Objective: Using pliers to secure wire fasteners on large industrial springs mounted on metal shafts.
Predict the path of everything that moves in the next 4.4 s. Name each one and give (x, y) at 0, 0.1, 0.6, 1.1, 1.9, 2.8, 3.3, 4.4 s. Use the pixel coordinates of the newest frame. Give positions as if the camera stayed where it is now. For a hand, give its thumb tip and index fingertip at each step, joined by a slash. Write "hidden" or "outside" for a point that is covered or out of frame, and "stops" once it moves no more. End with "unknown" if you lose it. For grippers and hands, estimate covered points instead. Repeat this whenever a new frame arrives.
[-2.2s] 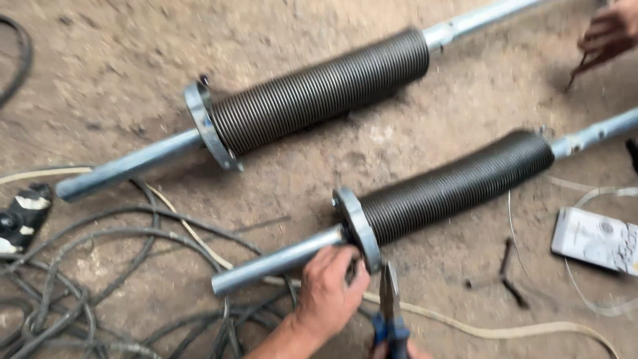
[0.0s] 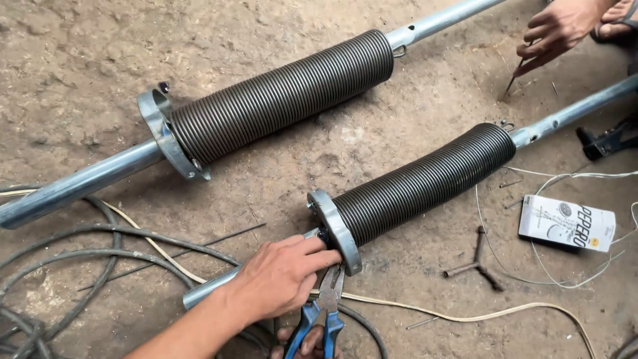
blue-handled pliers: (324, 307) (321, 304) (311, 301) (314, 299) (312, 300) (323, 297) (333, 297) (358, 295)
left hand: (308, 270)/(339, 259) (306, 265)/(339, 258) (305, 264)/(335, 257) (305, 261)/(332, 251) (308, 253)/(335, 248) (311, 259)/(333, 244) (312, 259)/(330, 245) (306, 264)/(314, 253)
right hand: (330, 340)/(309, 348) (326, 334)/(308, 345) outside/(300, 329) (308, 358)/(309, 341) (312, 345)/(300, 339) (316, 343)/(321, 336) (337, 335)/(325, 325) (370, 330)/(361, 304)

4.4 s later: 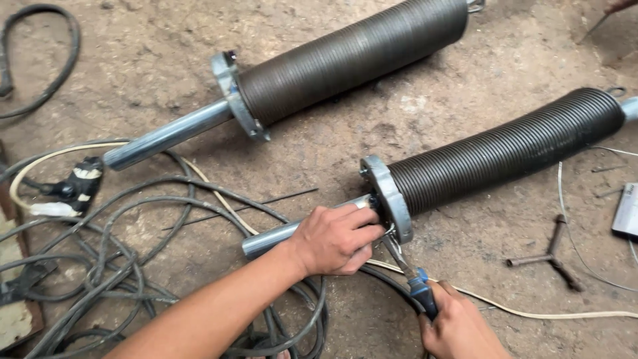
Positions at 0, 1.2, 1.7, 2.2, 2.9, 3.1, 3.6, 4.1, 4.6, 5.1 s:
blue-handled pliers: (417, 282) (406, 308) (404, 290) (401, 283) (399, 280) (401, 283) (414, 293) (396, 286) (417, 300) (453, 284)
short wire fastener: (387, 232) (389, 228) (394, 229) (395, 230) (396, 227) (392, 230) (401, 241) (398, 241) (399, 232) (392, 233)
left hand: (365, 239)/(374, 230) (375, 231)/(379, 227) (380, 232)/(384, 229) (386, 231)/(389, 221) (396, 233)/(390, 230) (396, 239)/(388, 232) (393, 243)/(395, 233) (397, 237)/(394, 233) (386, 230)/(380, 232) (381, 224)/(378, 228)
right hand: (427, 320)/(419, 292) (405, 344)/(395, 333) (400, 340)/(389, 317) (393, 322)/(390, 310) (399, 312)/(410, 291) (402, 314)/(397, 294) (417, 326)/(433, 299) (390, 318)/(416, 292) (423, 338)/(443, 293) (405, 242)/(375, 237)

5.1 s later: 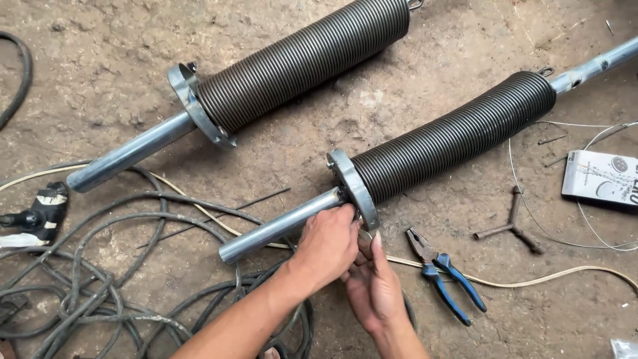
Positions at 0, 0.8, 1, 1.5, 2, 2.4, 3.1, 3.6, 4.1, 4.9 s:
blue-handled pliers: (436, 266) (436, 266) (436, 266) (436, 266) (436, 266) (436, 257) (427, 269) (329, 278) (322, 259) hidden
bowed coil spring on metal shaft: (454, 141) (491, 150) (492, 153) (480, 169) (437, 149) (458, 141) stops
short wire fastener: (364, 231) (388, 233) (391, 231) (390, 239) (356, 215) (366, 208) (357, 213) (374, 222) stops
left hand: (353, 224)/(351, 228) (364, 238)/(363, 241) (358, 240)/(361, 237) (360, 254)/(363, 250) (323, 230)/(332, 224) (345, 219)/(352, 208) (343, 226)/(345, 215) (329, 248)/(333, 231) (319, 249)/(322, 234) (313, 249)/(315, 237)
right hand: (378, 239)/(350, 236) (364, 246)/(357, 244) (361, 243)/(353, 241) (356, 241)/(351, 238) (344, 227)/(333, 224) (415, 270)/(423, 244) (429, 302)/(435, 298) (324, 322)/(316, 306) (303, 330)/(304, 274) unknown

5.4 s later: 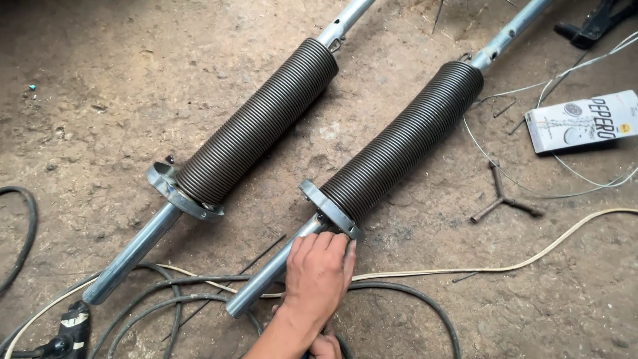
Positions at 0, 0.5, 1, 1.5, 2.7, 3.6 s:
blue-handled pliers: hidden (327, 289) (327, 291) (328, 297) (384, 296) (348, 298)
left hand: (351, 246)/(345, 246) (346, 244)/(341, 243) (351, 246)/(347, 242) (352, 247)/(347, 243) (342, 257)/(340, 249) (353, 259)/(350, 252)

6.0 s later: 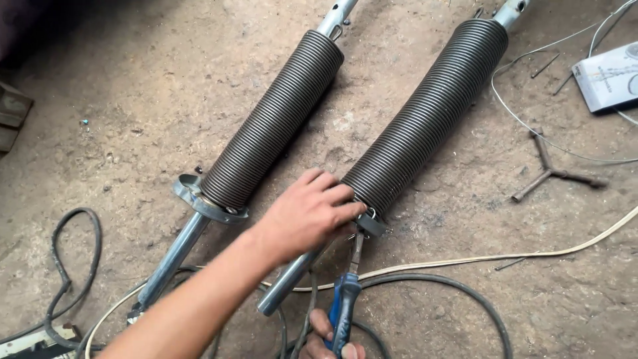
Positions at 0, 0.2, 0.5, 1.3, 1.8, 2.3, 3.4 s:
blue-handled pliers: hidden (350, 289) (357, 287) (370, 281) (363, 285) stops
short wire fastener: hidden (365, 236) (367, 236) (368, 221) (375, 227) (372, 229) (368, 227)
left hand: (355, 229)/(357, 206) (354, 230)/(361, 213) (350, 221)/(357, 214) (370, 309)/(345, 296) (359, 316)/(339, 305) (368, 312)/(340, 302) (371, 307)/(342, 296)

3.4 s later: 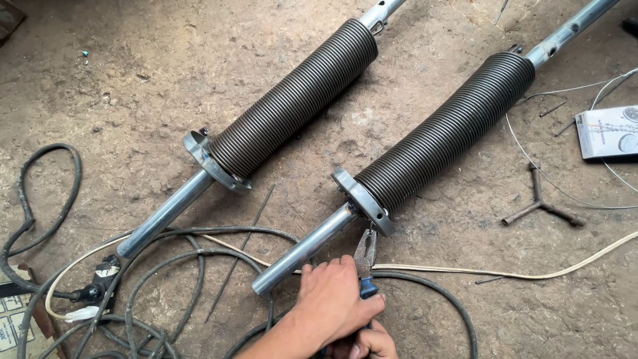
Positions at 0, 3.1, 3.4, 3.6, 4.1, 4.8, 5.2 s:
blue-handled pliers: (365, 281) (362, 294) (368, 292) (362, 296) (361, 297) (380, 308) (369, 332)
bowed coil spring on metal shaft: (448, 135) (460, 156) (457, 151) (454, 152) (456, 154) (462, 162) (461, 161)
short wire fastener: (372, 225) hidden (381, 237) (378, 245) (385, 246) (383, 254) (377, 261)
left hand: (377, 299)/(346, 286) (364, 322)/(341, 296) (374, 318)/(347, 300) (373, 251)/(351, 231) (396, 239)/(392, 220) (394, 248)/(385, 228) (391, 246)/(388, 223)

